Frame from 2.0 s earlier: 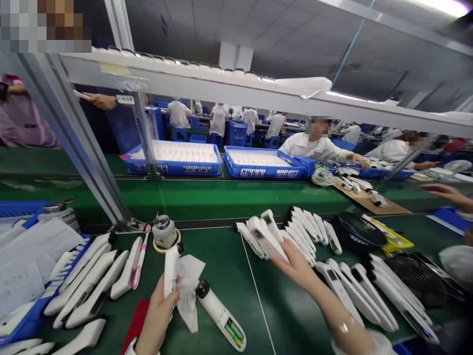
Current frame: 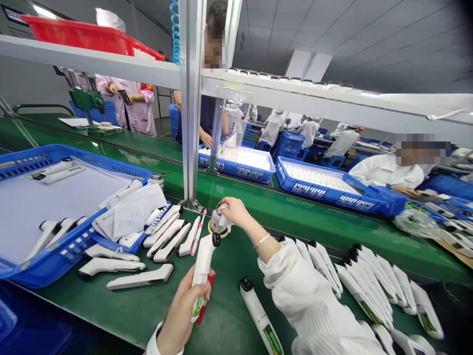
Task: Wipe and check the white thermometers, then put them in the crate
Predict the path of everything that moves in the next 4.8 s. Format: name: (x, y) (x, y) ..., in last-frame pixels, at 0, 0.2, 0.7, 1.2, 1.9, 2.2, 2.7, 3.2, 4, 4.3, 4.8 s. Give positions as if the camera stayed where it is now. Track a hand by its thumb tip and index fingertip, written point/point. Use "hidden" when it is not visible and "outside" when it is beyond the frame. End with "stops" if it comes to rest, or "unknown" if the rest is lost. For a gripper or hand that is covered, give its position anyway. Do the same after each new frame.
white infrared thermometer: (202, 271) (205, 269) (222, 270) (224, 267) (226, 263) (231, 267) (239, 280) (246, 295) (250, 298) (250, 298) (251, 294)
white infrared thermometer: (261, 318) (261, 318) (261, 318) (261, 318) (261, 318) (257, 313) (276, 305) (269, 299) (270, 300) (268, 299) (265, 295)
white wiping cloth: (222, 213) (222, 212) (232, 260) (237, 263) (247, 278) (278, 272) stops
left hand: (207, 281)/(212, 269) (209, 284)/(214, 271) (225, 291)/(208, 259) unknown
right hand: (224, 209)/(220, 207) (225, 207)/(224, 205) (234, 267)/(223, 256) (240, 275)/(228, 266) (251, 268)/(243, 261) (256, 309)/(260, 282) (276, 302)/(265, 291) (276, 291)/(263, 288) (279, 297)/(266, 279) (274, 298)/(265, 277) (262, 302)/(261, 277)

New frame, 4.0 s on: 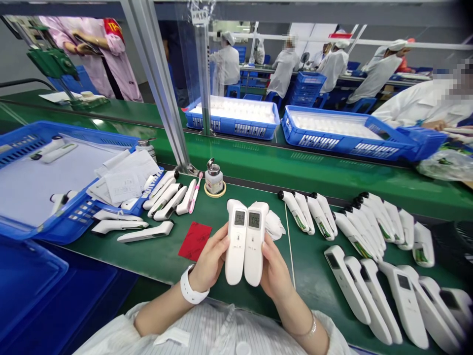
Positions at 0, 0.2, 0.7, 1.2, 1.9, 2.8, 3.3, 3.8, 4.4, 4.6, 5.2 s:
white infrared thermometer: (236, 243) (236, 243) (238, 240) (229, 237) (232, 239) outside outside outside stops
white infrared thermometer: (255, 244) (254, 243) (251, 240) (254, 239) (256, 241) outside outside outside stops
white infrared thermometer: (347, 284) (347, 284) (347, 284) (347, 284) (347, 284) (347, 284) (347, 284) (347, 284) (325, 285) (283, 259) (266, 263)
white infrared thermometer: (367, 299) (367, 299) (367, 299) (367, 299) (367, 299) (367, 299) (367, 299) (367, 299) (340, 293) (295, 269) (284, 269)
left hand: (230, 234)/(237, 220) (234, 240)/(236, 219) (243, 248)/(242, 227) (227, 227)/(232, 218) (225, 229)/(231, 217) outside unknown
right hand: (262, 240)/(252, 227) (257, 241)/(252, 226) (245, 245)/(249, 226) (261, 231)/(256, 223) (269, 235)/(260, 222) outside/(337, 352) outside outside (340, 297)/(348, 275) (285, 297)/(308, 265) (275, 295)/(302, 255)

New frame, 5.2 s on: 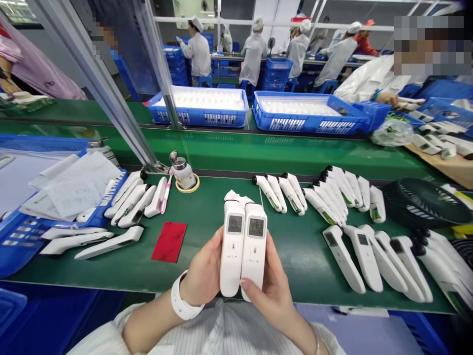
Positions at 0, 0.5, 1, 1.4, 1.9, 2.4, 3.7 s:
left hand: (222, 229)/(243, 222) (232, 235)/(237, 227) (222, 225)/(239, 224) (240, 242)/(238, 224) (242, 247)/(231, 223) (231, 234)/(229, 227) (226, 235)/(232, 217)
right hand: (243, 278)/(266, 234) (242, 285)/(260, 239) (256, 256)/(260, 229) (250, 259)/(256, 233) (247, 266)/(251, 232) (248, 256)/(255, 239) (268, 254)/(251, 247)

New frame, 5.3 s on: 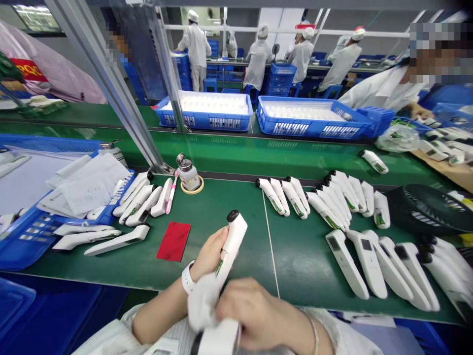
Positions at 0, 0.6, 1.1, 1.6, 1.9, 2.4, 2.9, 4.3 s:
white wiping cloth: (203, 301) (232, 242) (218, 182) (198, 174) (180, 185) (198, 245) (197, 240) (219, 251)
white infrared thermometer: (230, 248) (235, 262) (189, 248) (155, 248) (154, 246) (161, 253) (170, 262) (180, 268)
white infrared thermometer: (220, 337) (250, 264) (220, 166) (179, 153) (176, 175) (161, 235) (165, 251) (190, 232)
left hand: (229, 226)/(235, 239) (242, 231)/(243, 247) (196, 223)/(205, 229) (169, 220)/(184, 228) (172, 218)/(184, 228) unknown
right hand: (226, 316)/(220, 307) (243, 260)/(247, 249) (212, 176)/(218, 168) (183, 162)/(184, 152) (176, 191)/(176, 175) (191, 243)/(182, 230) (198, 245)/(189, 233) (208, 249)/(210, 233)

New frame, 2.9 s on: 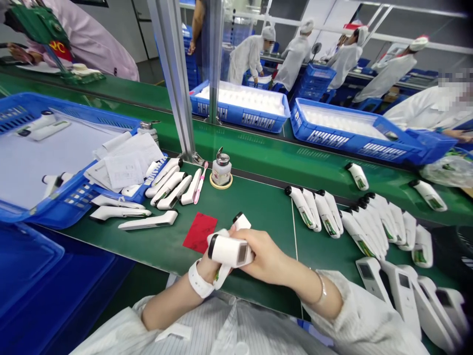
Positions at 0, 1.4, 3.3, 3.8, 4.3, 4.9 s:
white wiping cloth: (228, 237) (246, 251) (258, 196) stops
white infrared thermometer: (228, 261) (234, 269) (386, 354) outside outside outside
white infrared thermometer: (231, 251) (252, 234) outside outside outside outside
white infrared thermometer: (358, 176) (358, 176) (358, 176) (358, 176) (358, 176) (346, 143)
white infrared thermometer: (429, 194) (429, 194) (429, 194) (429, 194) (429, 194) (373, 155)
left hand: (237, 229)/(233, 241) (246, 233)/(251, 245) unknown
right hand: (238, 244)/(232, 231) (251, 251)/(254, 236) outside unknown

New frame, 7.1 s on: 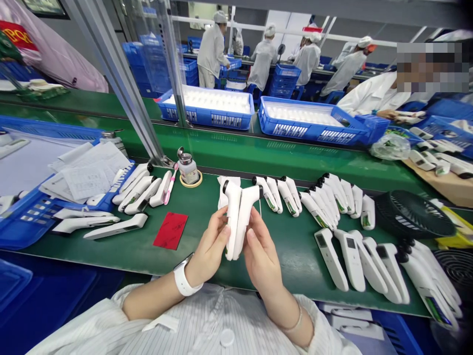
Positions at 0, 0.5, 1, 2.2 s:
white infrared thermometer: (233, 220) (235, 226) (229, 227) (223, 234)
white infrared thermometer: (245, 221) (247, 227) (250, 234) (253, 238)
left hand: (230, 228)/(230, 208) (233, 236)/(232, 211) (231, 236)/(234, 214) (224, 237)/(230, 219)

